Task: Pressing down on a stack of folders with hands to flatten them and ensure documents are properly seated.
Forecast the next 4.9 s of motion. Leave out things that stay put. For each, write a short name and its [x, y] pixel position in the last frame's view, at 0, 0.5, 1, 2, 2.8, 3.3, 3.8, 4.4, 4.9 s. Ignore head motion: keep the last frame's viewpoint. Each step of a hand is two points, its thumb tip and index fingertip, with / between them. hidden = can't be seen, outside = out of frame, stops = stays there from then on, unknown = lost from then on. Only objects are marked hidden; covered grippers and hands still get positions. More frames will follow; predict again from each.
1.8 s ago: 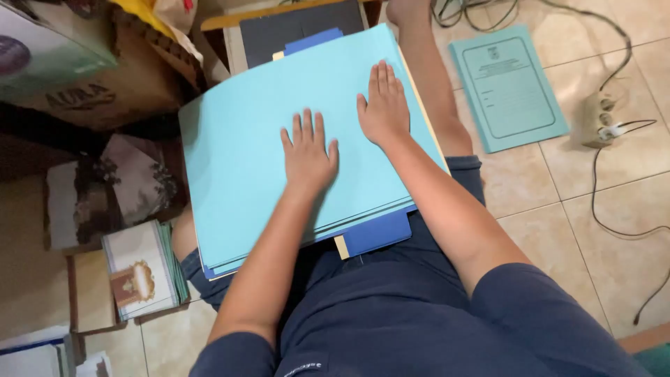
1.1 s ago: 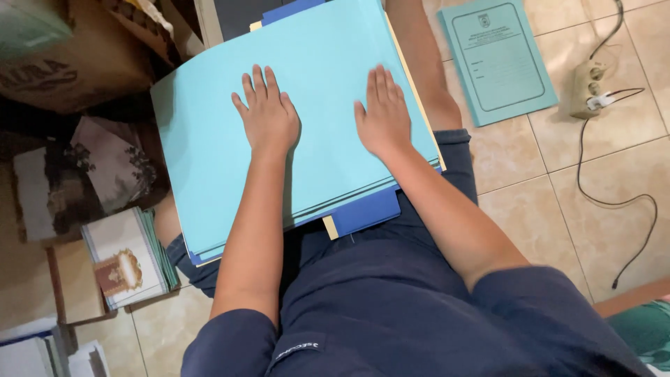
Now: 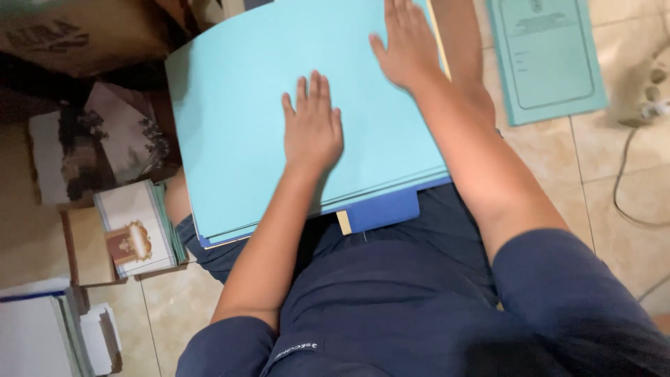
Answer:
light blue printed paper folder: [545, 54] [545, 54] [545, 54] [549, 69] [559, 40] [412, 68] [393, 84] [338, 100] [341, 99]
left hand: [336, 110]/[323, 78] [306, 39]/[280, 12] [328, 98]/[322, 68] [327, 96]/[323, 67] [323, 99]/[321, 69] [348, 104]/[341, 76] [311, 91]/[300, 61] [300, 94]/[283, 66] [315, 106]/[293, 71]
right hand: [372, 34]/outside [392, 116]/[407, 78] [479, 62]/[471, 57] [519, 127]/[524, 114] [611, 52]/[600, 59] [387, 185]/[397, 168] [433, 135]/[458, 106] [413, 124]/[429, 79] [414, 125]/[433, 81]

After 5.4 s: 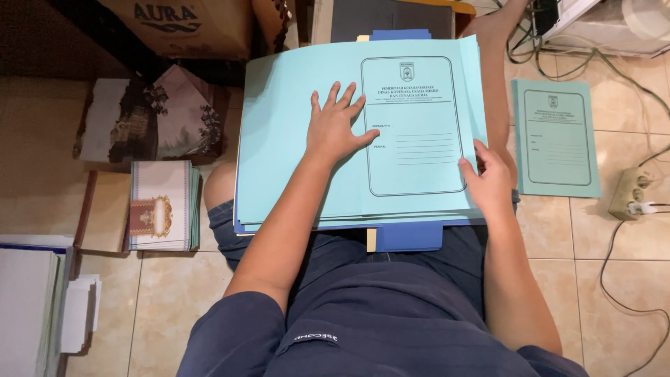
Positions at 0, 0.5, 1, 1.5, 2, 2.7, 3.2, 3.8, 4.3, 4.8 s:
light blue printed paper folder: [416, 127] [413, 125] [416, 118] [362, 126] [367, 129] [376, 127] [370, 127] stops
left hand: [376, 133]/[364, 100] [375, 133]/[364, 99] [355, 115]/[361, 96] [313, 108]/[321, 82] [287, 119]/[290, 97] [371, 107]/[367, 80] [365, 95]/[357, 69] [367, 94]/[361, 68] stops
right hand: [462, 161]/[477, 143] [449, 162]/[469, 141] [459, 117]/[432, 113] [373, 140]/[360, 124] [363, 156]/[362, 132] [385, 141]/[376, 131] [394, 139]/[380, 124] [455, 175]/[477, 152] [453, 176]/[484, 149] [485, 167]/[511, 142]

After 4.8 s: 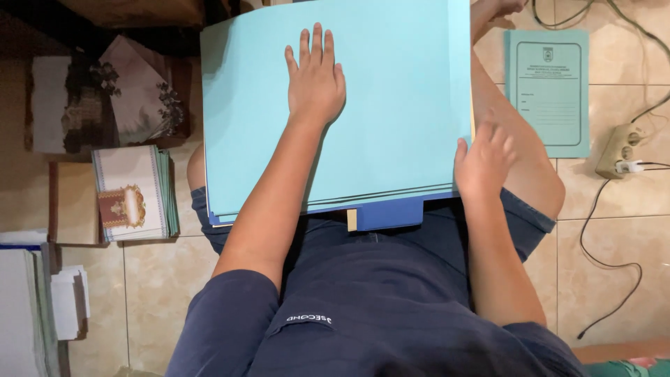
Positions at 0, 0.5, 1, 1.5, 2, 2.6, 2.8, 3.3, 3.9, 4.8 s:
left hand: [338, 65]/[327, 32] [359, 76]/[337, 35] [358, 74]/[334, 32] [347, 64]/[315, 28] [347, 66]/[319, 30] [349, 69]/[322, 36] [346, 67]/[320, 31] [345, 67]/[318, 31] [346, 66]/[318, 30] [341, 39]/[325, 4]
right hand: [463, 140]/[491, 112] [412, 69]/[436, 37] [410, 33]/outside [419, 130]/[437, 98] [404, 18]/outside [409, 104]/[430, 70] [406, 32]/outside [410, 116]/[434, 82] [400, 52]/[430, 21] [406, 63]/[438, 35]

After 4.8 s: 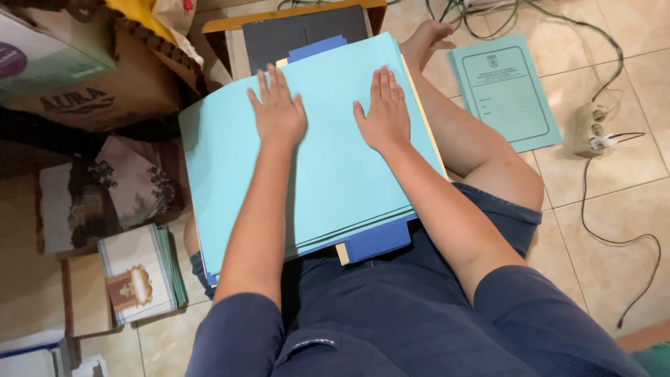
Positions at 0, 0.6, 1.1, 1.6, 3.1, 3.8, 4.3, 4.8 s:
left hand: [296, 94]/[276, 70] [297, 104]/[280, 80] [330, 176]/[315, 148] [294, 74]/[276, 54] [313, 121]/[299, 95] [336, 155]/[325, 128] [301, 85]/[281, 63] [286, 113]/[276, 92]
right hand: [357, 101]/[378, 72] [355, 102]/[376, 70] [352, 100]/[373, 69] [353, 101]/[377, 70] [353, 102]/[375, 71] [352, 101]/[375, 70] [354, 101]/[377, 71] [328, 159]/[329, 120]

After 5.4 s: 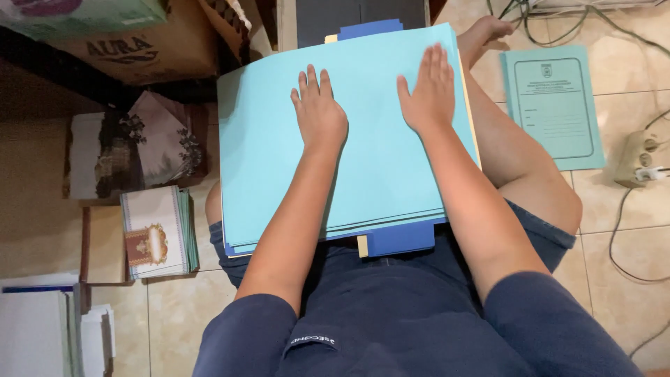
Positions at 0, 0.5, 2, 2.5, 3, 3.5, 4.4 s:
left hand: [325, 105]/[322, 72] [331, 107]/[319, 73] [365, 159]/[356, 128] [342, 68]/[324, 43] [343, 76]/[335, 50] stops
right hand: [403, 75]/[431, 48] [344, 110]/[354, 67] [402, 98]/[427, 67] [425, 167]/[445, 139] [468, 108]/[459, 103] [513, 138]/[546, 118] [527, 133]/[544, 120]

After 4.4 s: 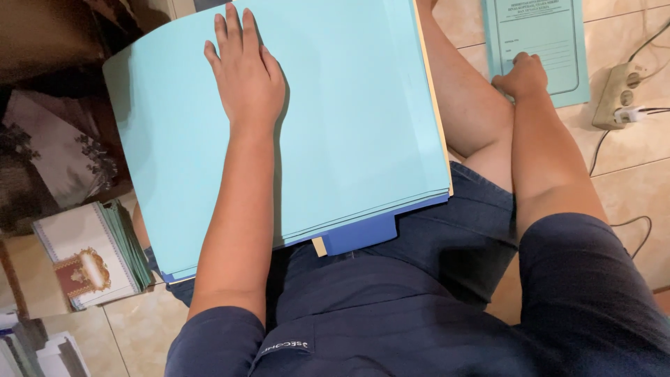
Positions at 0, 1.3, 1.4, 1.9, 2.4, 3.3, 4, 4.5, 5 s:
light blue printed paper folder: [537, 40] [537, 40] [537, 40] [541, 36] [539, 36] [531, 43] [471, 100] [392, 112] [349, 111]
left hand: [257, 49]/[247, 13] [257, 50]/[245, 13] [256, 50]/[245, 14] [253, 51]/[243, 14] [253, 50]/[243, 14] [254, 47]/[245, 11] [252, 52]/[242, 13] [266, 115]/[257, 82] [258, 132]/[251, 100]
right hand: [498, 83]/[517, 63] [497, 78]/[516, 68] [499, 78]/[515, 67] [515, 87]/[517, 72] [519, 81]/[517, 73] [500, 68]/[501, 71] [478, 122]/[484, 110] [439, 134]/[455, 107] [419, 145]/[430, 107]

